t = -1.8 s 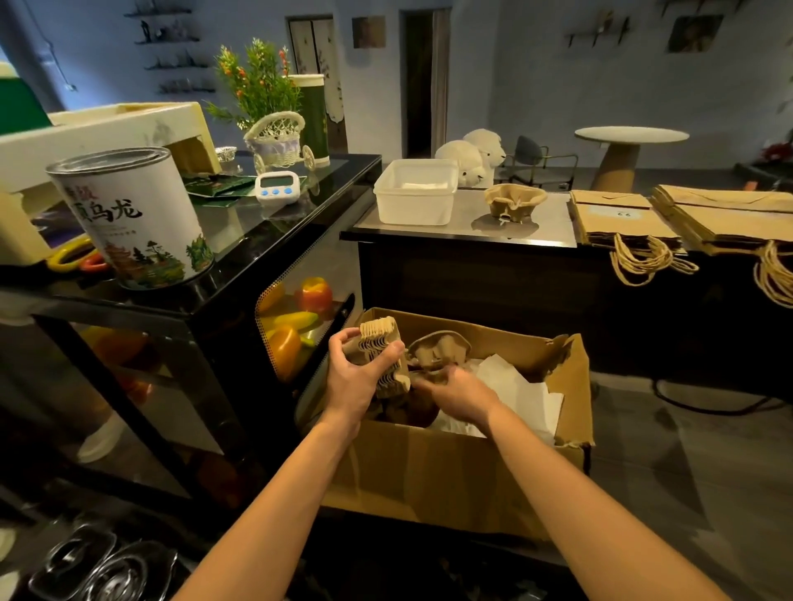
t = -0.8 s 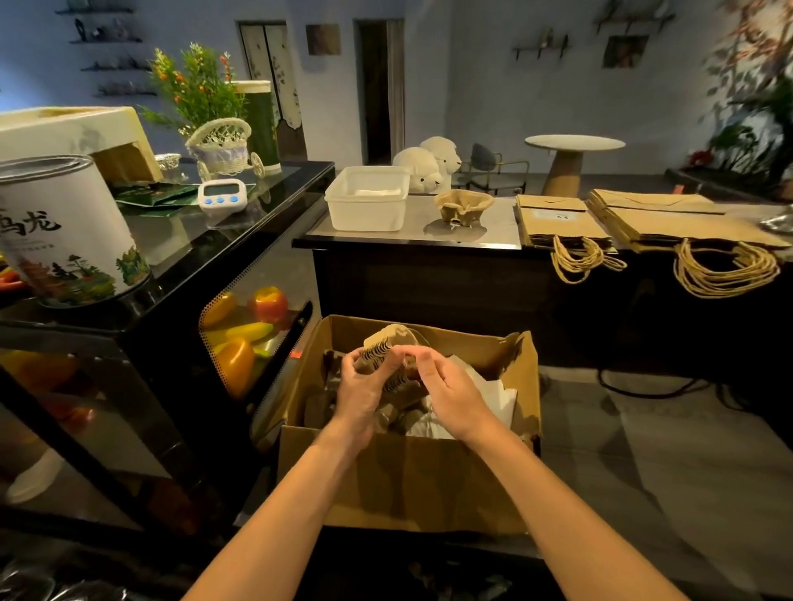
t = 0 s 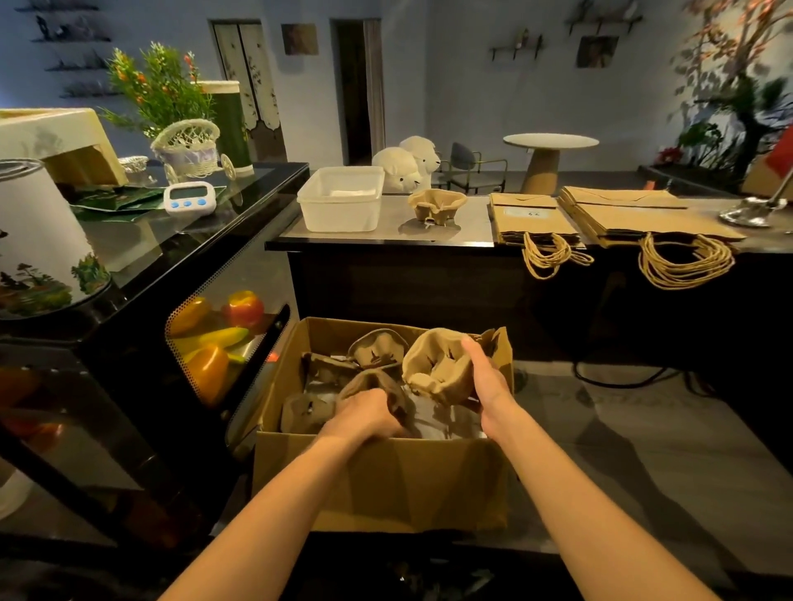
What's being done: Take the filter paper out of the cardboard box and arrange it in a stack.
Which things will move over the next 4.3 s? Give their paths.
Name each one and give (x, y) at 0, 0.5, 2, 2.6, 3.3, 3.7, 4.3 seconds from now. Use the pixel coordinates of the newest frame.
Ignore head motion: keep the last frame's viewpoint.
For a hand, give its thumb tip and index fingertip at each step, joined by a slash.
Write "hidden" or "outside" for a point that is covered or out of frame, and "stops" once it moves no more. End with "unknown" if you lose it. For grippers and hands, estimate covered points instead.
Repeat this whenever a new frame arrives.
stack of brown pulp cup holders: (439, 364) (442, 375) (446, 368) (449, 378) (451, 381) (450, 380) (454, 374)
brown pulp cup holder: (378, 348) (378, 348) (391, 361) (433, 336) (436, 339) (445, 347) (454, 339)
left hand: (408, 428)/(391, 410) (389, 386)/(383, 385) (386, 353)/(377, 321) (398, 339)/(405, 329) (438, 350)/(418, 325) (425, 346)/(423, 347) (422, 354)/(445, 349)
right hand: (463, 340)/(463, 353) (462, 341)/(465, 359) (466, 341)/(467, 356) (471, 336)/(464, 356) (466, 336)/(474, 354) (476, 331)/(464, 356) (480, 333)/(465, 355)

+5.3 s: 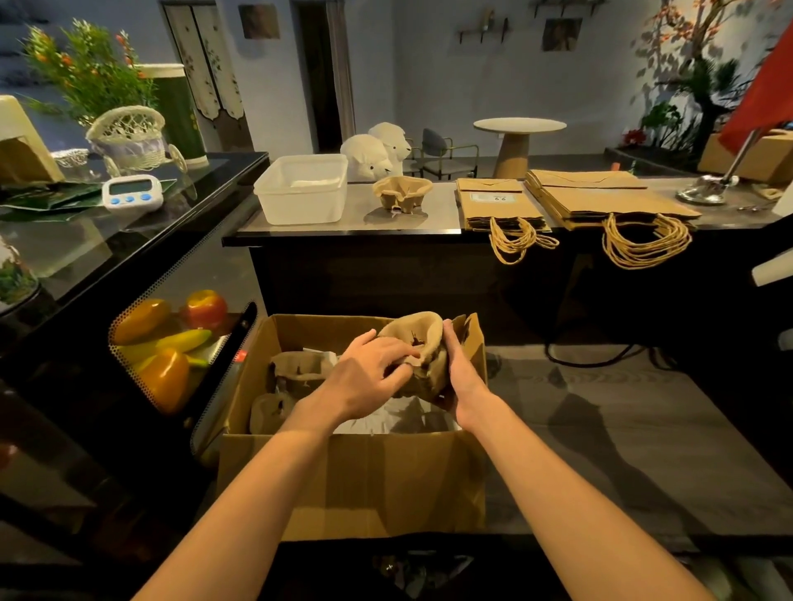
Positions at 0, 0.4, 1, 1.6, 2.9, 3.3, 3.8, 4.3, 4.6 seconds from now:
brown pulp cup holder: (299, 366) (299, 366) (365, 365) (396, 341) (407, 328) (415, 338) hidden hidden hidden
left hand: (407, 357)/(418, 349) (401, 353)/(406, 349) (358, 365)/(359, 360) (377, 335)/(384, 326) (420, 356)/(419, 325) (422, 351)/(429, 343) (407, 354)/(408, 347) (312, 381)/(316, 374) (319, 368)/(326, 363)
right hand: (442, 322)/(426, 345) (427, 337)/(433, 352) (433, 334)/(442, 348) (431, 331)/(439, 349) (442, 323)/(436, 344) (446, 323)/(437, 344) (438, 328)/(435, 344) stops

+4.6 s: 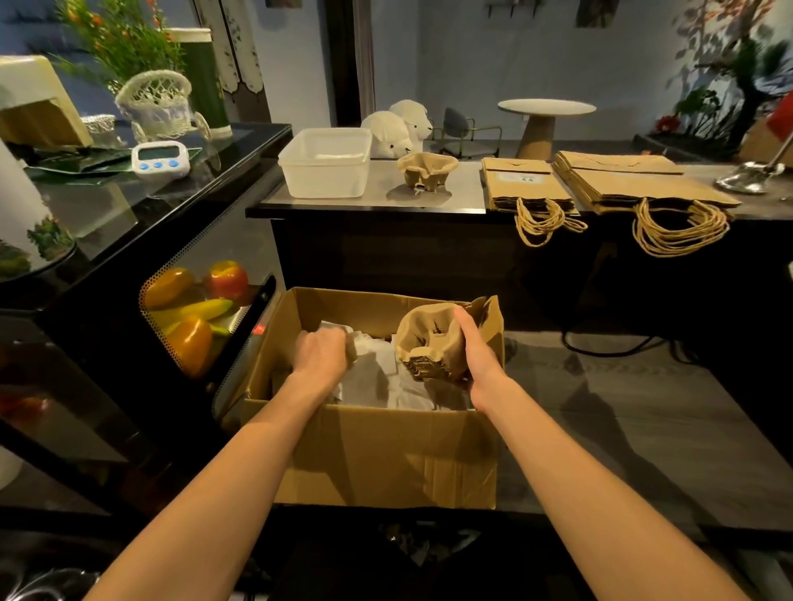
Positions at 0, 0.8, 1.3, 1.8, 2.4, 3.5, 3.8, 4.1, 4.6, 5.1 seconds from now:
stack of brown pulp cup holders: (432, 342) (441, 342) (425, 342) (388, 344) (396, 348) (392, 322) (391, 308) (404, 299) (414, 240) (433, 119)
brown pulp cup holder: (325, 346) (437, 314) (421, 327) hidden hidden hidden hidden hidden hidden hidden
brown pulp cup holder: (298, 380) (298, 380) (298, 380) (300, 378) (328, 348) hidden hidden hidden hidden hidden
left hand: (337, 342)/(343, 338) (448, 324)/(451, 311) (392, 329)/(398, 321) (323, 373)/(319, 362) (332, 324)/(326, 309) (385, 326)/(351, 297) (402, 335)/(357, 288) (413, 322)/(374, 279) (389, 208)/(383, 204) (408, 92)/(417, 89)
right hand: (455, 310)/(454, 326) (461, 306)/(456, 325) (441, 309)/(446, 323) (407, 308)/(414, 327) (409, 311)/(433, 330) (420, 290)/(403, 310) (428, 273)/(397, 300) (442, 261)/(433, 274) (446, 205)/(434, 215) (470, 92)/(452, 108)

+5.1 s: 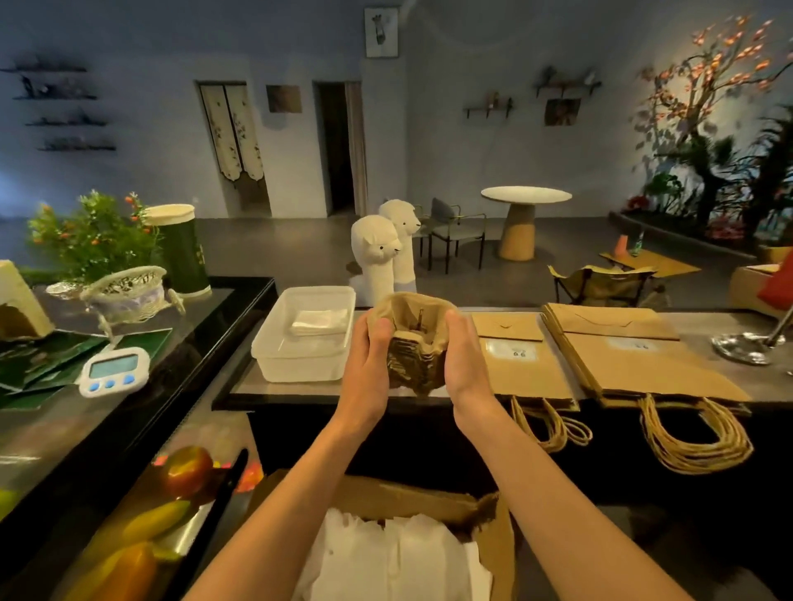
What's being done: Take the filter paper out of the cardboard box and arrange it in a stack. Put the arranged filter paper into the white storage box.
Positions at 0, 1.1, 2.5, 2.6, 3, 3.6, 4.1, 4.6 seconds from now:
stack of brown pulp cup holders: (414, 341) (413, 313) stops
bunch of white filter papers: (428, 554) (428, 554) (428, 554) (428, 554) (428, 554) (428, 554) (421, 575) (419, 576)
left hand: (386, 317)/(396, 310) (390, 287)/(396, 288) (360, 385)/(375, 384) (353, 417)/(368, 417) (325, 550)/(340, 552) (333, 581)/(342, 590) (348, 559)/(351, 564) (366, 583)/(365, 582)
right hand: (452, 309)/(435, 315) (437, 290)/(426, 299) (399, 376)/(392, 369) (396, 407)/(388, 399) (396, 547)/(394, 536) (421, 575)/(421, 583) (424, 546)/(434, 549) (410, 570)/(434, 564)

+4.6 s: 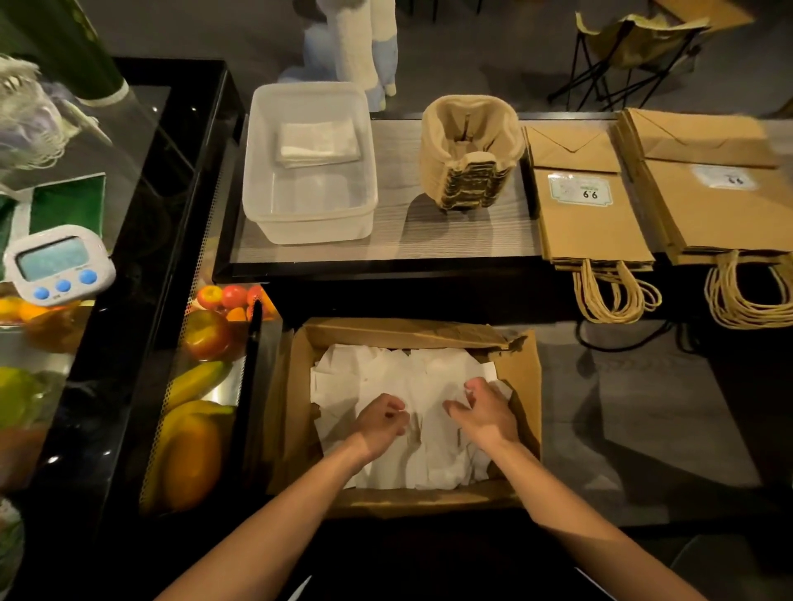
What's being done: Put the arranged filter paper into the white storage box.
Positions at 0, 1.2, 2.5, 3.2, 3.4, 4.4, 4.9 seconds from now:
bunch of white filter papers: (446, 394) (414, 383) (401, 378) (414, 363) (403, 387) (411, 382) (408, 379)
left hand: (407, 410)/(404, 407) (379, 355)/(394, 367) (387, 383)/(374, 360) (383, 384)/(362, 361) (377, 377)/(374, 362) (368, 373)/(367, 361) (370, 371)/(375, 367)
right hand: (445, 399)/(462, 390) (407, 368)/(430, 341) (395, 373)/(399, 354) (418, 359)/(418, 340) (398, 386)/(406, 365) (414, 379)/(410, 362) (413, 380)/(405, 362)

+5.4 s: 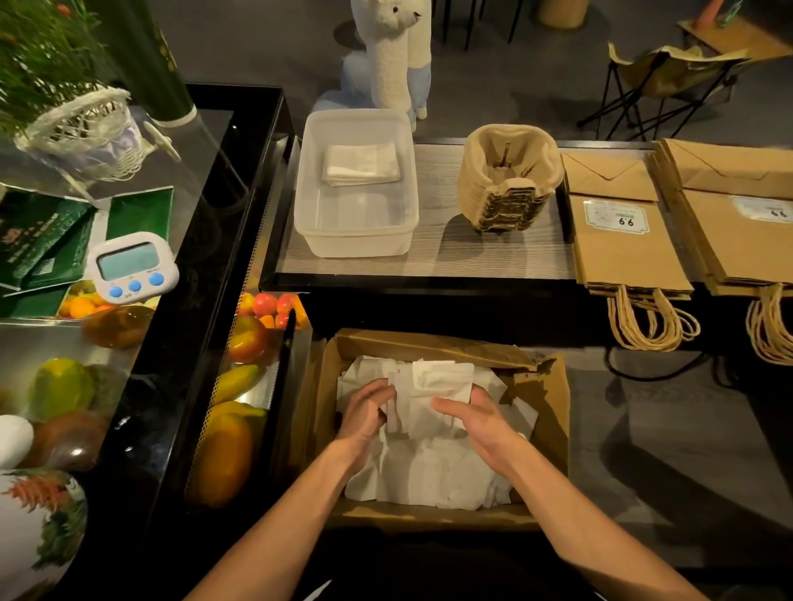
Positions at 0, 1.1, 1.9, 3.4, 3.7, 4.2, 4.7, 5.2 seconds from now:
bunch of white filter papers: (432, 394) (437, 392) (450, 386) (410, 395) (404, 403) (404, 406) (402, 419) (399, 415)
left hand: (395, 385)/(398, 377) (402, 384)/(408, 374) (398, 379)/(395, 383) (394, 384)/(398, 375) (392, 381)/(399, 374) (395, 368)/(395, 367) (400, 362)/(406, 372) (390, 361)/(389, 362)
right hand: (431, 397)/(439, 379) (438, 393)/(454, 381) (455, 386)/(449, 370) (418, 415)/(413, 407) (415, 424)/(408, 414) (411, 427)/(407, 418) (414, 441)/(406, 434) (408, 445)/(402, 437)

